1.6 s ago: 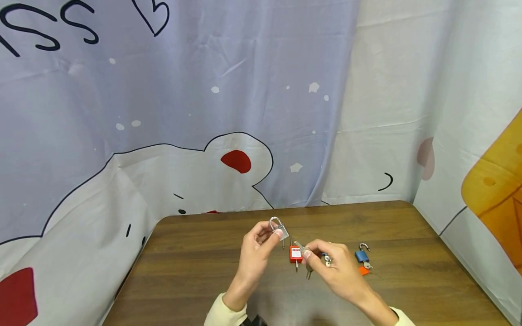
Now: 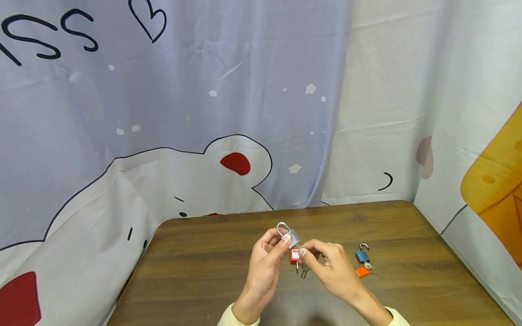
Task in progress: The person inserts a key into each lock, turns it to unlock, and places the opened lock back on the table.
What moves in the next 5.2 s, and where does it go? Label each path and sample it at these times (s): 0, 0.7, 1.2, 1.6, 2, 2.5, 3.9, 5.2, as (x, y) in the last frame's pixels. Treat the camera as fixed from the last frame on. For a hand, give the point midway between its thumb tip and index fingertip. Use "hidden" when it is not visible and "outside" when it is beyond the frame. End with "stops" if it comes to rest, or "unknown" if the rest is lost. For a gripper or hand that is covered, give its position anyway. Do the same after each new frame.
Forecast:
silver padlock: (290, 236) (296, 241) (297, 244) (292, 243) (292, 246) (296, 254) (300, 257) (293, 256)
bunch of silver keys: (303, 261) (305, 263) (306, 267) (297, 263) (293, 268) (295, 277) (295, 282) (284, 279)
left hand: (286, 233) (292, 238) (293, 241) (290, 240) (291, 245) (295, 253) (298, 257) (288, 254)
right hand: (296, 251) (296, 254) (295, 257) (299, 247) (307, 238) (294, 247) (298, 246) (302, 239)

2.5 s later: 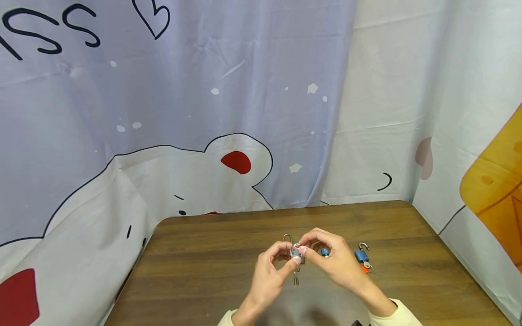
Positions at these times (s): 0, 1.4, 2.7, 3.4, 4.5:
silver padlock: (297, 253) (301, 256) (294, 254) (278, 253) (268, 253)
bunch of silver keys: (296, 275) (296, 280) (285, 277) (272, 273) (266, 272)
left hand: (296, 251) (299, 255) (289, 252) (274, 249) (264, 247)
right hand: (295, 246) (299, 244) (303, 237) (307, 244) (312, 263)

